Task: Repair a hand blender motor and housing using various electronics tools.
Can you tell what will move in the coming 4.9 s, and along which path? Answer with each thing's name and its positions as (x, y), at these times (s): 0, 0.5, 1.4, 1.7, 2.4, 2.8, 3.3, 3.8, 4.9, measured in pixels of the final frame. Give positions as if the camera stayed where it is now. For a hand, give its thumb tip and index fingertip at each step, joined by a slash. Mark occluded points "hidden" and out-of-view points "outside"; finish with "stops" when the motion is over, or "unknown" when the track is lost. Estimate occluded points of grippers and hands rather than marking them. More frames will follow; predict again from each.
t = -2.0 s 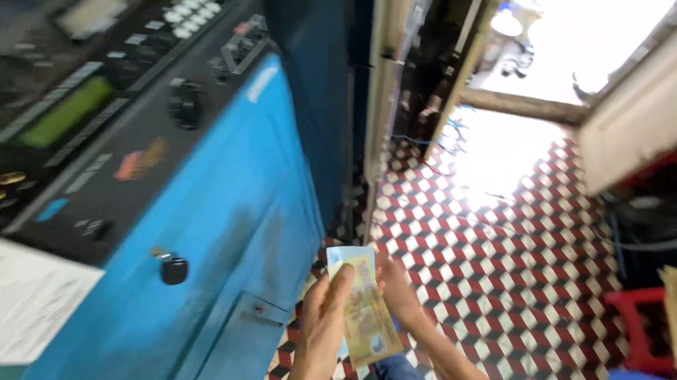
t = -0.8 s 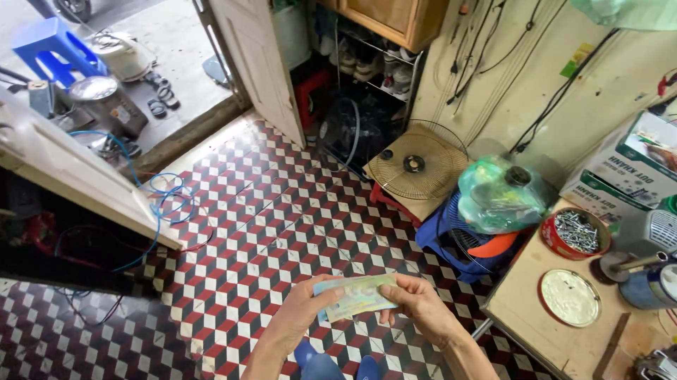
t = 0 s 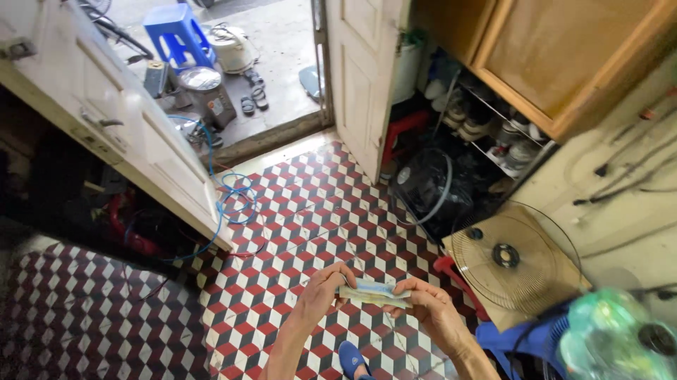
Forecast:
banknotes: (374, 293) (264, 232) (262, 92) (233, 91) (199, 33) (219, 24) (223, 23) (224, 22) (261, 82)
left hand: (339, 275)/(350, 286) (284, 258)/(297, 260) (279, 133)/(289, 134) (256, 134)/(263, 135) (227, 92)/(232, 99) (240, 86)/(244, 90) (242, 88)/(246, 93) (264, 81)/(268, 88) (259, 120)/(258, 120)
right hand: (411, 291)/(394, 292) (317, 258)/(315, 268) (295, 146)/(294, 153) (272, 144)/(274, 144) (255, 82)/(255, 87) (267, 76)/(268, 82) (269, 77)/(271, 84) (273, 85)/(273, 91) (291, 114)/(292, 114)

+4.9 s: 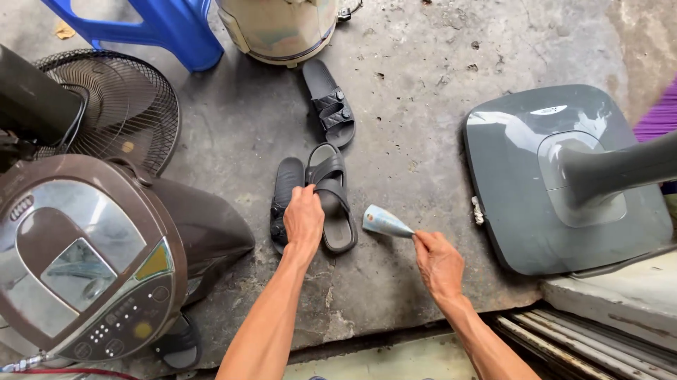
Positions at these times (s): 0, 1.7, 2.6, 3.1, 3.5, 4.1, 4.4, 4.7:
right hand: (415, 237)/(416, 233) outside unknown

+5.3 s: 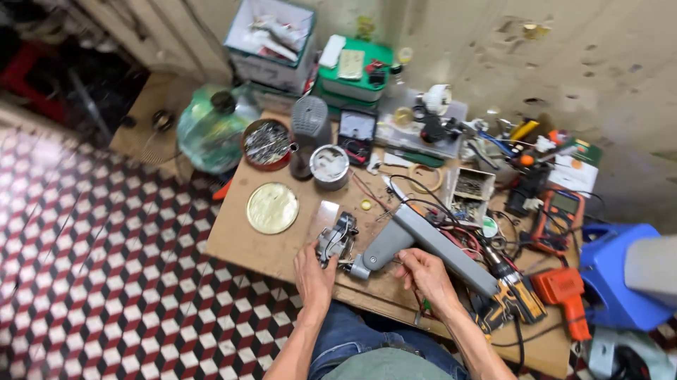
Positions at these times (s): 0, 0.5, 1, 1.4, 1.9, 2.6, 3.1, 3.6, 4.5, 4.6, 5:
grey plastic appliance housing: (425, 241) (426, 234) (424, 234) (421, 232) (421, 232) (414, 233) (412, 233) (413, 233) (418, 238) stops
left hand: (336, 258)/(315, 242) (333, 251)/(321, 253) (331, 251)/(325, 251) (335, 242)/(326, 236) (337, 232)/(332, 232) (329, 231)/(324, 228) (325, 229)/(321, 228) (324, 232)/(321, 230) (316, 251)/(310, 251) (315, 250)/(309, 251) (303, 282)/(303, 281)
right hand: (403, 254)/(396, 262) (382, 251)/(379, 258) (383, 256)/(379, 263) (384, 257)/(381, 263) (391, 256)/(388, 263) (407, 254)/(402, 259) (410, 255)/(405, 259) (403, 256)/(398, 261) (384, 257)/(381, 263) stops

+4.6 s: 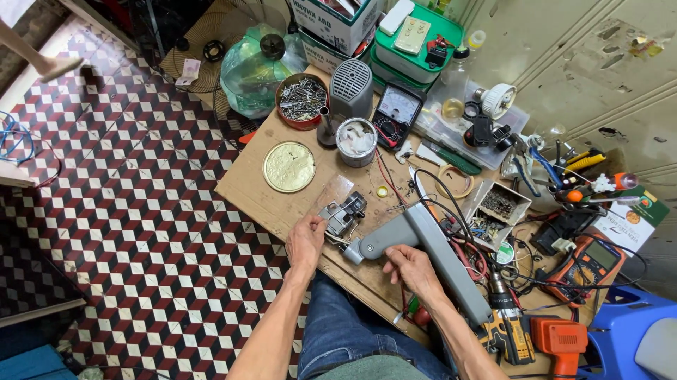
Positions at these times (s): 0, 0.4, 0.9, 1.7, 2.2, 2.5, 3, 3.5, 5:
left hand: (324, 222)/(319, 221) (304, 248)/(304, 248) (307, 251)/(305, 247) (310, 256)/(300, 254) (308, 255)/(304, 254) (307, 254)/(305, 252) (306, 256)/(302, 253) (304, 257)/(301, 256) (311, 259)/(298, 246)
right hand: (389, 251)/(383, 257) (386, 250)/(381, 256) (385, 269)/(381, 275) (379, 307)/(375, 315) (373, 316)/(368, 324) (374, 319)/(369, 328) (372, 323)/(367, 332) (375, 324)/(369, 332) (375, 336)/(369, 342)

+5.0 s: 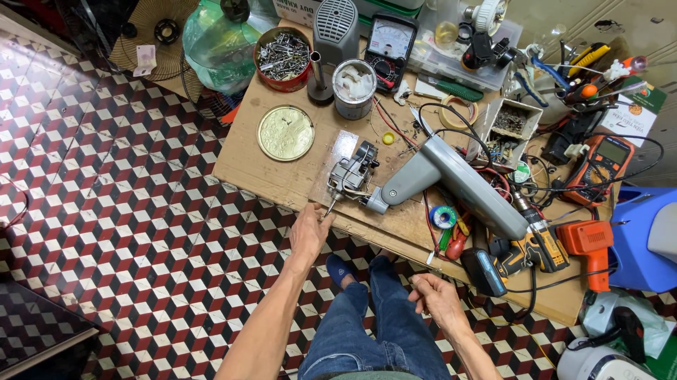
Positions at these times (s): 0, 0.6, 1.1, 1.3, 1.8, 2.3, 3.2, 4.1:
grey plastic appliance housing: (455, 174) (455, 174) (455, 174) (455, 174) (462, 181) (473, 184) (475, 198) (462, 203)
left hand: (333, 218)/(316, 208) (340, 230)/(324, 218) (372, 243)/(372, 246) (418, 238)/(413, 240) (486, 204)/(449, 199) (508, 188)/(494, 186) (491, 216)/(485, 205) (485, 222)/(484, 210)
right hand: (414, 278)/(408, 285) (421, 277)/(415, 285) (533, 247)/(514, 262) (572, 236)/(543, 244) (557, 218)/(542, 221) (559, 221)/(545, 220) (564, 213)/(542, 214) (543, 233)/(524, 225)

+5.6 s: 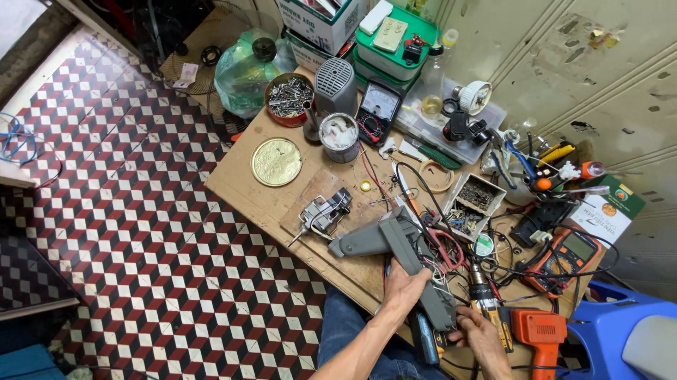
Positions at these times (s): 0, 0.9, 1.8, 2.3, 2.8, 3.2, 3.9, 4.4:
metal electric motor with shaft: (325, 213) (325, 213) (308, 212) (303, 201) (319, 158) (307, 204) (304, 217) (303, 220)
grey plastic appliance housing: (405, 256) (380, 242) (383, 250) (388, 248) (410, 210) (393, 245) (377, 264) (377, 233)
left hand: (429, 272)/(412, 259) (287, 190)/(283, 183) (294, 214)/(303, 208) (277, 213)/(298, 191) (296, 172)/(319, 135) (284, 204)/(309, 176) (282, 207)/(305, 202) (281, 213)/(302, 206)
right hand: (463, 317)/(457, 310) (362, 239)/(362, 239) (332, 225)/(354, 240) (324, 224)/(342, 230) (342, 185)/(358, 186) (337, 220)/(343, 222) (329, 244)/(335, 244) (328, 222)/(344, 218)

